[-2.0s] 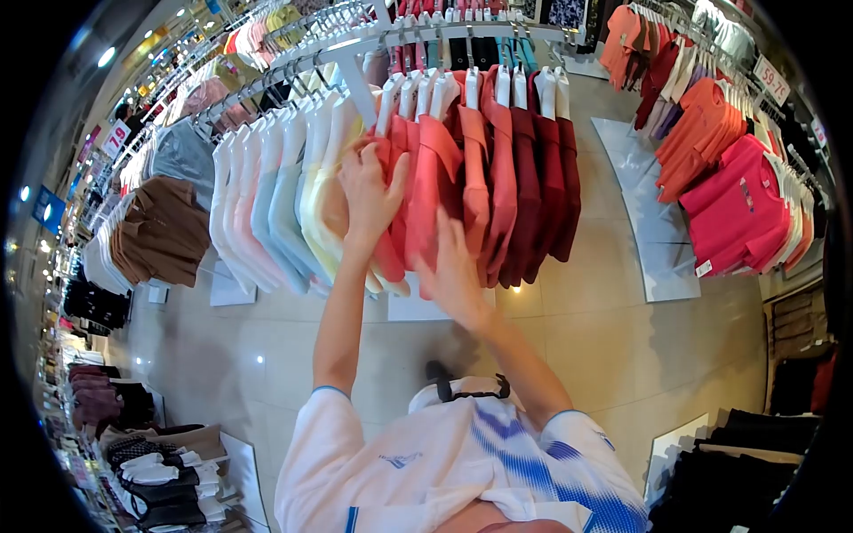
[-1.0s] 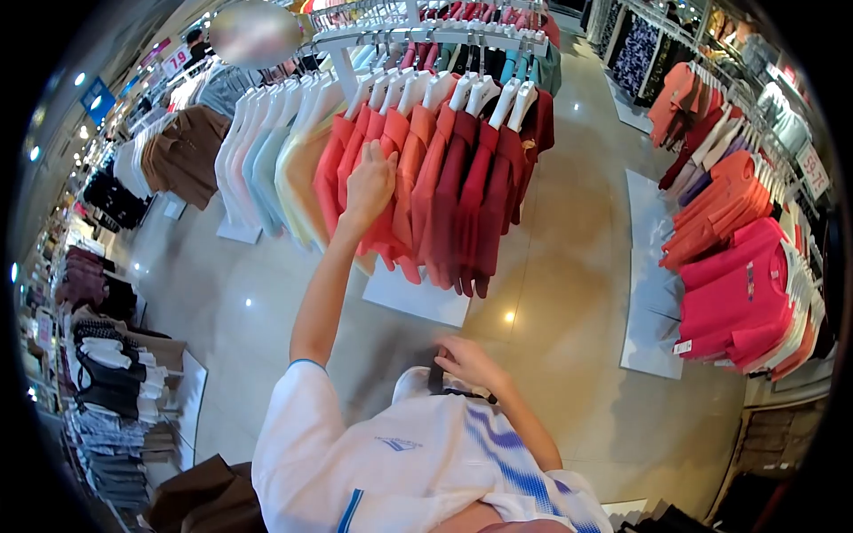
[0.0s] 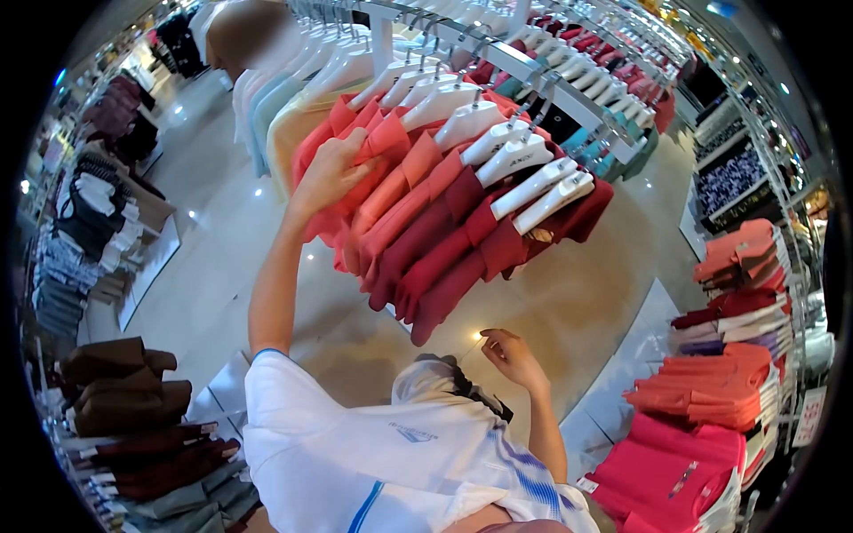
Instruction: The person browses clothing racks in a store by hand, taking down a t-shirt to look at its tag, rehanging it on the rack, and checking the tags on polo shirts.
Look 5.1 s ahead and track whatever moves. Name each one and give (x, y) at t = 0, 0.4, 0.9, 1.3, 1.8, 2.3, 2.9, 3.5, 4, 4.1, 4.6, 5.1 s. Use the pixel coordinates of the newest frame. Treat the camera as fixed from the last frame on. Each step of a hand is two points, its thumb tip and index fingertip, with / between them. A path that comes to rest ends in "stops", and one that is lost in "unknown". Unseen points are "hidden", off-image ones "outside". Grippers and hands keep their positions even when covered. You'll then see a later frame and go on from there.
dark maroon polo shirt on hanger: (490, 261) (490, 261) (490, 261) (490, 261) (531, 256) (531, 252) (535, 253) (520, 242) stops
left hand: (379, 160)/(366, 146) (384, 173)/(372, 159) (371, 277)/(342, 258) (477, 287)/(433, 266) (450, 291)/(434, 244) (454, 289)/(434, 240) (460, 294)/(454, 239) (458, 276)/(435, 240) (483, 337)/(465, 337) (479, 355)/(462, 353) (511, 352)/(501, 348) (512, 330)/(504, 329)
right hand: (485, 349)/(485, 335) (499, 325)/(495, 313) (630, 214)/(628, 201) (595, 196)/(598, 170) (617, 205)/(617, 183) (610, 206)/(607, 175) (596, 207)/(596, 174) (627, 191)/(633, 166) (596, 155)/(598, 138) (596, 156)/(599, 140) (547, 125)/(543, 95) (611, 173)/(609, 156)

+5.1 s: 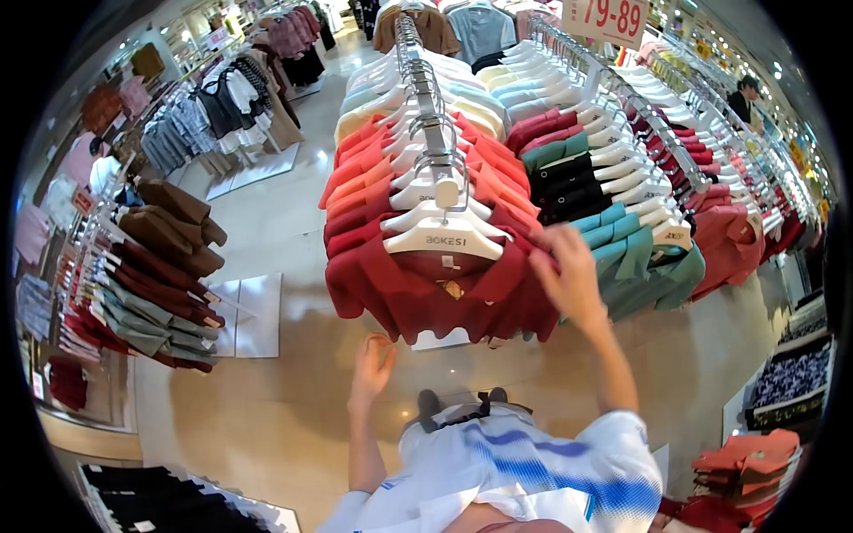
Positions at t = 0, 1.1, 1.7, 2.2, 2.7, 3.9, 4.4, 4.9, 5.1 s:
dark maroon polo shirt on hanger: (443, 289) (432, 322) (407, 392) (368, 419) (394, 357) (447, 283) (367, 247) stops
red embroidered polo shirt on hanger: (357, 237) (357, 237) (439, 295) (475, 289) (582, 348) (525, 364) (461, 322) (456, 311) (456, 317)
left hand: (396, 349)/(389, 342) (387, 351)/(365, 342) (336, 395)/(323, 391) (302, 430)/(288, 427) (332, 312)/(318, 303) (399, 241)/(373, 222) (376, 313)/(359, 294) (371, 306)/(354, 296) (379, 304)/(360, 297)
right hand: (534, 251)/(539, 232) (531, 335)/(537, 311) (515, 264)/(526, 235) (561, 268)/(566, 251) (681, 343)/(686, 332) (627, 339)/(634, 328) (542, 272)/(555, 260) (525, 266)/(537, 251) (520, 265)/(535, 255)

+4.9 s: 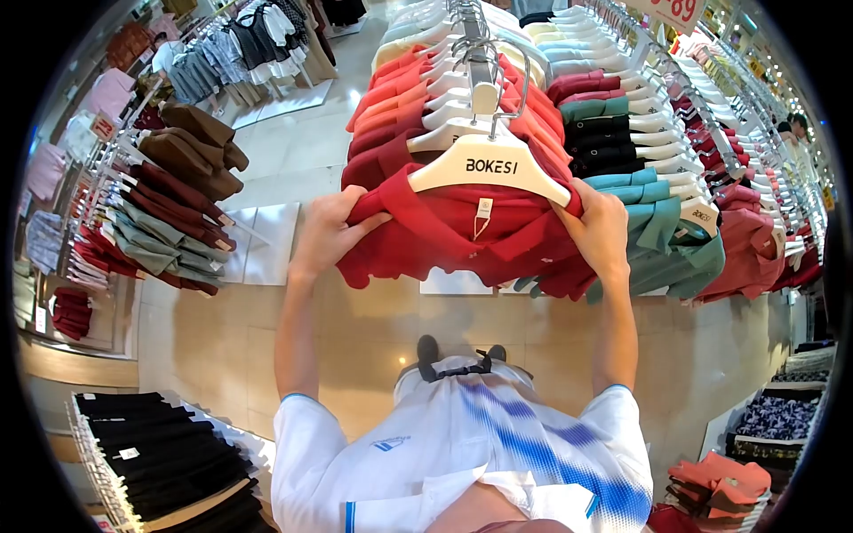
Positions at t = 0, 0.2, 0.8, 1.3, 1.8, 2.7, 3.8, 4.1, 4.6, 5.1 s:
red embroidered polo shirt on hanger: (473, 245) (473, 252) (470, 241) (477, 231) (492, 243) (495, 245) (480, 252) (477, 255) (482, 266) (477, 260)
left hand: (389, 216)/(372, 204) (397, 218)/(378, 209) (377, 218)/(367, 210) (509, 244)/(494, 215) (524, 225)/(514, 220) (498, 218)/(489, 224) (540, 316)/(540, 314) (538, 304)/(534, 301) (535, 292)/(531, 299) (530, 319)/(523, 319)
right hand: (552, 201)/(566, 189) (546, 203)/(563, 196) (567, 239)/(574, 227) (565, 246)/(558, 235) (567, 253)/(561, 239) (568, 283)/(562, 282) (565, 320)/(565, 316) (577, 315)/(575, 312) (574, 306)/(556, 299) (585, 290)/(565, 281)

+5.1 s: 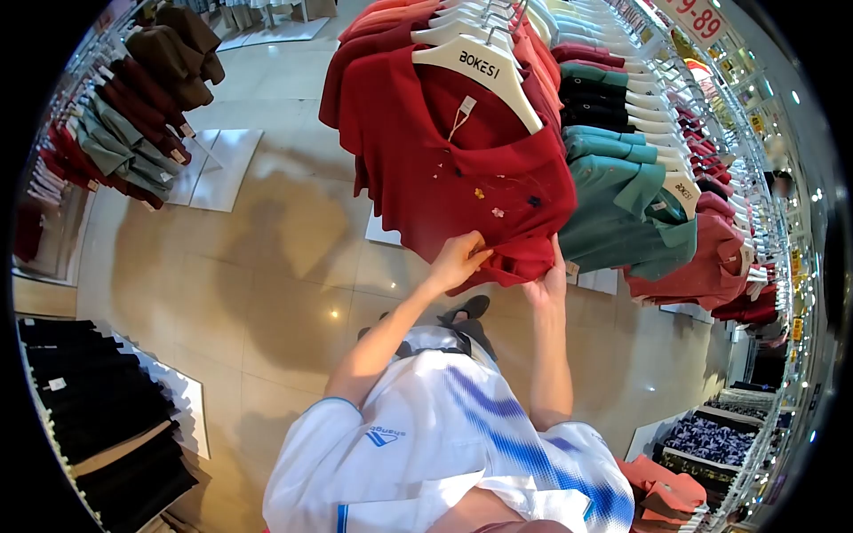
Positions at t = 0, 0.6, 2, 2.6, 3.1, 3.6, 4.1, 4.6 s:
left hand: (492, 253)/(483, 252) (498, 235)/(504, 230) (445, 287)/(450, 271) (454, 253)/(452, 255) (489, 265)/(473, 265) (419, 215)/(409, 214) (446, 225)/(434, 222) (438, 183)/(424, 189)
right hand: (555, 234)/(535, 222) (533, 247)/(525, 235) (476, 261)/(463, 259) (491, 251)/(476, 252) (482, 270)/(485, 254) (498, 245)/(501, 240) (508, 255)/(514, 242) (478, 279)/(475, 269)

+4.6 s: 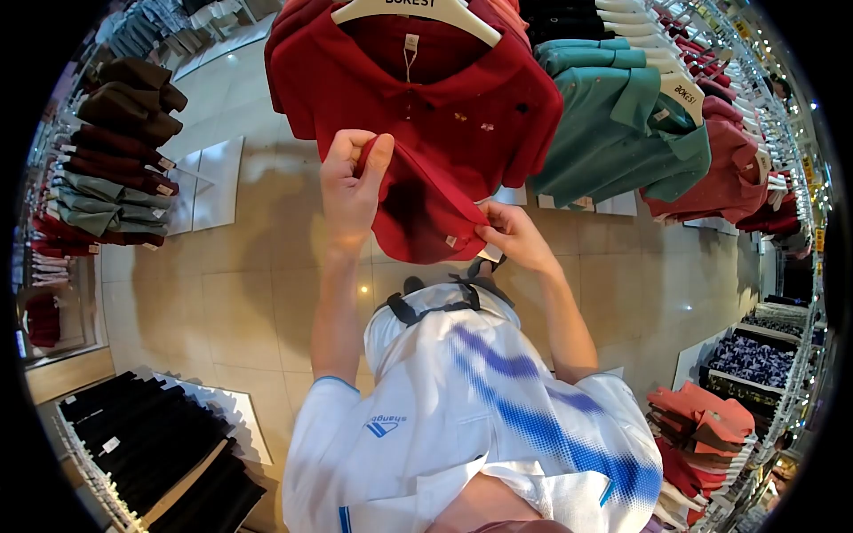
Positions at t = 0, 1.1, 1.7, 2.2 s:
left hand: (392, 137)/(381, 147) (447, 195)/(433, 176) (453, 229)/(452, 234) (446, 226)/(449, 235)
right hand: (477, 228)/(471, 219) (481, 236)/(475, 223) (480, 217)/(478, 212) (499, 201)/(480, 202)

